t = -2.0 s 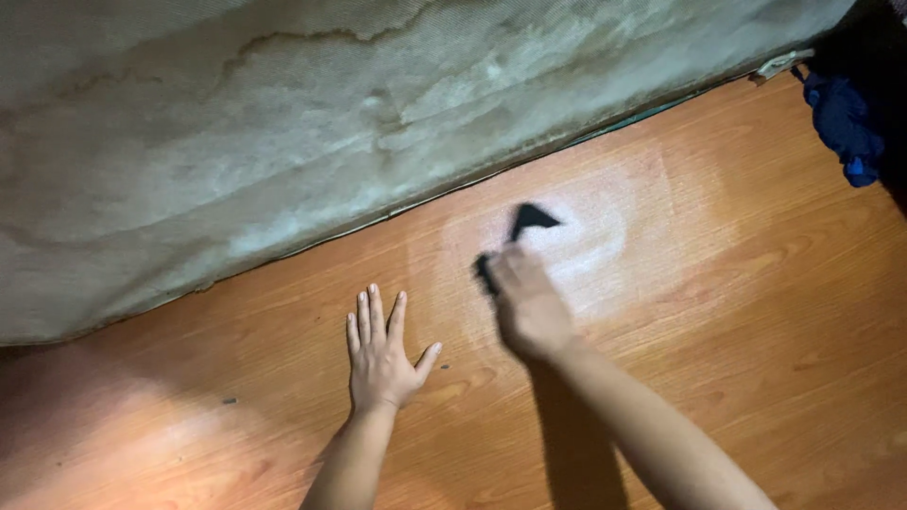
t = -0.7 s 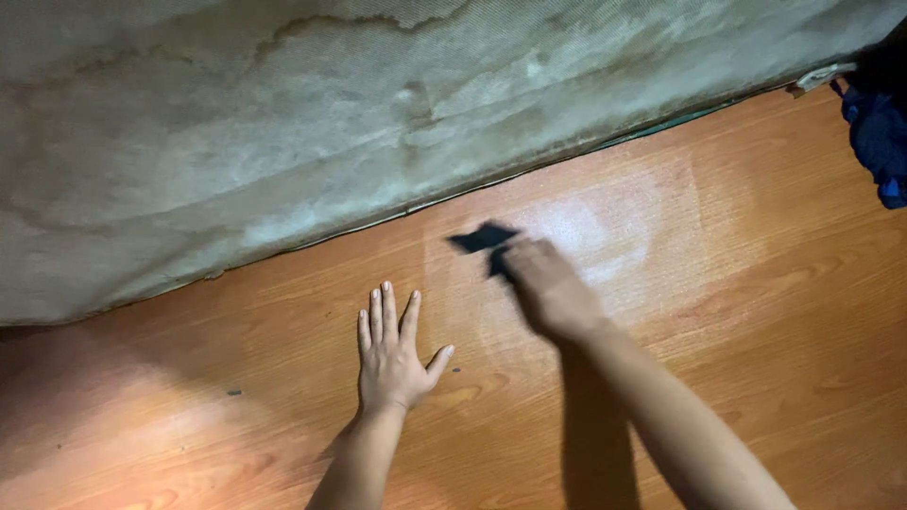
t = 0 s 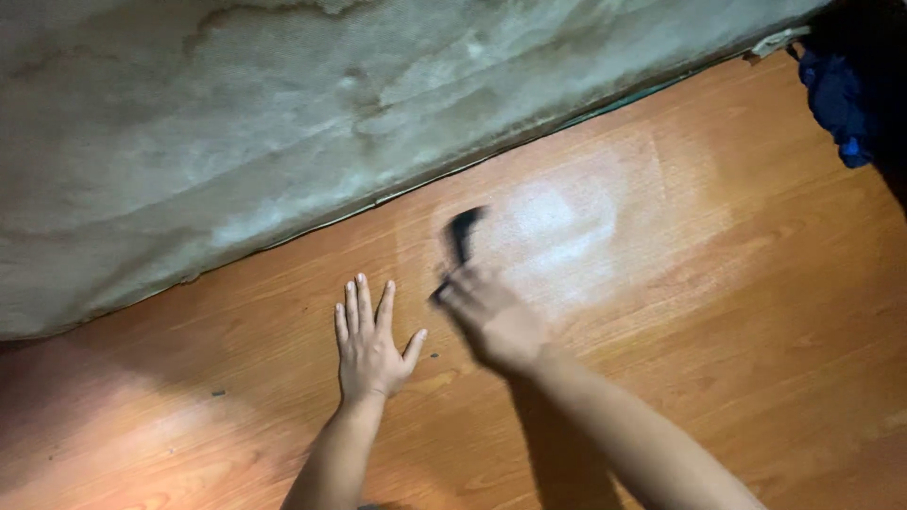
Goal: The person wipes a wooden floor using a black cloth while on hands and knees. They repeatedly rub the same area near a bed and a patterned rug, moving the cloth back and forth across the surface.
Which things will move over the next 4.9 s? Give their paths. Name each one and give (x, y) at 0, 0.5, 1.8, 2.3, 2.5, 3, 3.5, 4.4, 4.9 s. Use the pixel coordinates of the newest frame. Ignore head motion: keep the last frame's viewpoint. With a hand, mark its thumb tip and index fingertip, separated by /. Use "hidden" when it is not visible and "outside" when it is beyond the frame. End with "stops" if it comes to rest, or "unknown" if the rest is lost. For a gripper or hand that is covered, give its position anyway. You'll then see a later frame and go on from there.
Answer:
black cloth: (458, 252) (665, 264) (877, 433) (578, 397) (645, 312) (680, 206) (779, 248) (638, 343) outside
left hand: (424, 333)/(389, 284) (423, 334)/(389, 284) (561, 382)/(565, 330) (571, 358)/(571, 314) (571, 342)/(568, 281) (565, 337)/(562, 274) stops
right hand: (468, 314)/(447, 292) (663, 313)/(669, 278) (823, 462)/(880, 449) (558, 439)/(562, 393) (646, 339)/(653, 311) (656, 239)/(662, 218) (766, 281)/(783, 250) (635, 380)/(638, 335) (874, 490)/outside

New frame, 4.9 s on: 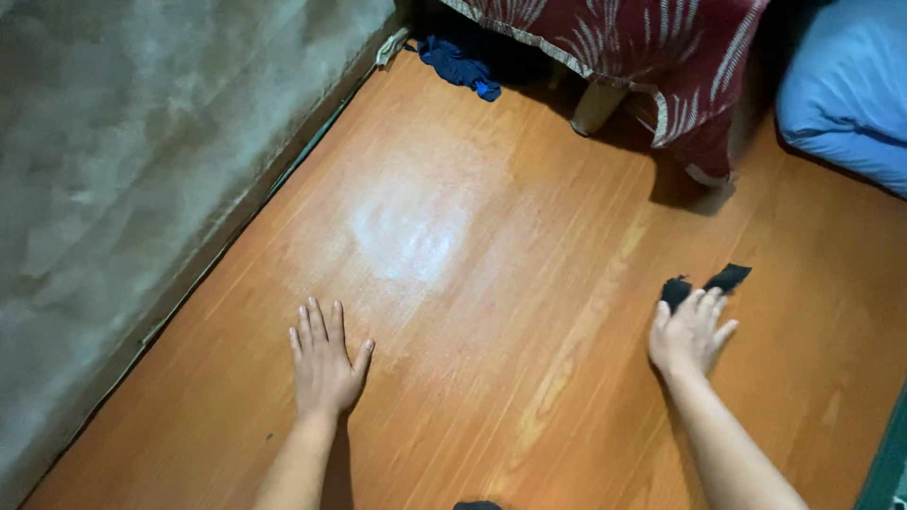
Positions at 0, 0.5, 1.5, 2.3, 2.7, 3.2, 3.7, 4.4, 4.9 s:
black cloth: (700, 288) (457, 340) (549, 325) (750, 300) (550, 239) (747, 325) (564, 403) (789, 450) (712, 373)
left hand: (371, 341)/(335, 304) (453, 374)/(444, 327) (457, 380)/(452, 334) (548, 347)/(541, 292) (547, 344)/(537, 288) (545, 347)/(534, 291) (569, 376)/(583, 332) (616, 418)/(623, 363) (553, 326)/(541, 283)
right hand: (660, 305)/(698, 291) (469, 386)/(459, 353) (544, 372)/(545, 334) (713, 318)/(744, 305) (553, 278)/(552, 248) (709, 346)/(737, 331) (561, 458)/(566, 416) (737, 459)/(766, 451) (698, 410)/(724, 387)

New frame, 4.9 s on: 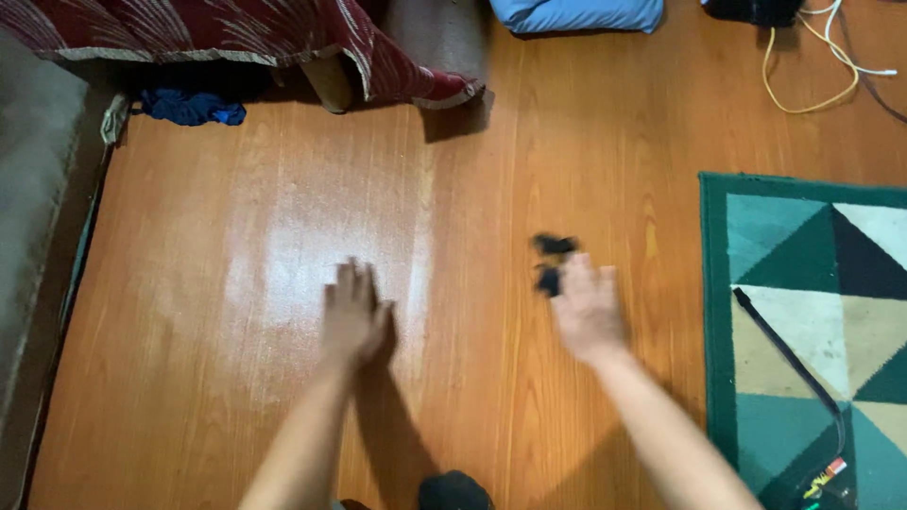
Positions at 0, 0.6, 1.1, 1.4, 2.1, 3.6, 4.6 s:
black cloth: (553, 262) (555, 190) (293, 266) (366, 196) (298, 211) (243, 396) (211, 334)
left hand: (391, 299)/(368, 266) (324, 317)/(282, 283) (321, 317)/(278, 280) (313, 318)/(271, 287) (200, 400)/(142, 384) (235, 428)/(180, 409) (237, 422)/(180, 399)
right hand: (558, 299)/(565, 268) (525, 221)/(542, 193) (318, 310)/(293, 280) (383, 214)/(369, 209) (301, 255)/(298, 224) (282, 403)/(252, 385) (249, 340)/(227, 317)

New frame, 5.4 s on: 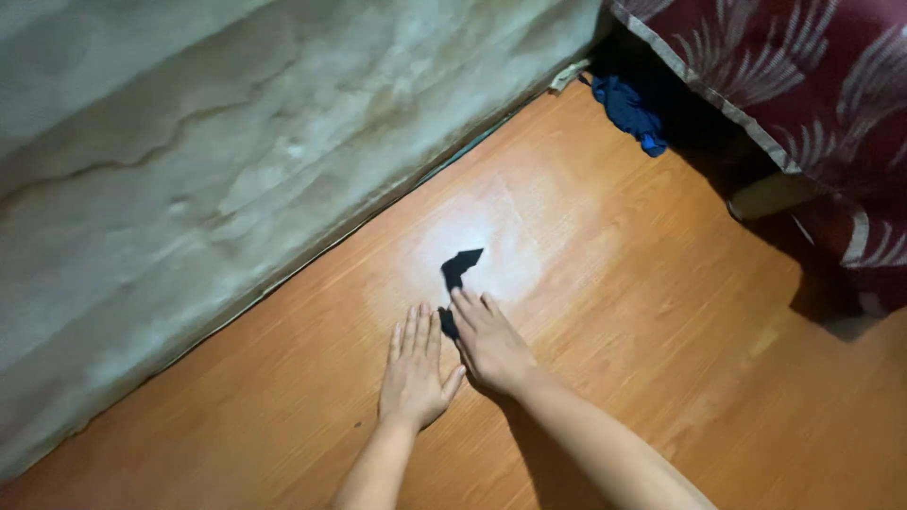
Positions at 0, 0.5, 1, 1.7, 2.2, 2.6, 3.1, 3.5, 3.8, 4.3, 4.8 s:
black cloth: (455, 288) (586, 272) (433, 222) (561, 172) (360, 305) (545, 180) (470, 173) (576, 163) (658, 168) (515, 212) (691, 236)
left hand: (465, 366)/(435, 312) (403, 365)/(363, 322) (371, 358)/(322, 325) (374, 360)/(337, 319) (372, 356)/(339, 314) (472, 278)/(448, 232) stops
right hand: (462, 340)/(454, 304) (582, 308)/(589, 276) (441, 263)/(430, 240) (555, 200)/(561, 177) (392, 332)/(370, 311) (552, 204)/(551, 178) (485, 206)/(473, 182) (587, 179)/(580, 162) (635, 193)/(653, 172) (531, 244)/(521, 212) (671, 263)/(688, 241)

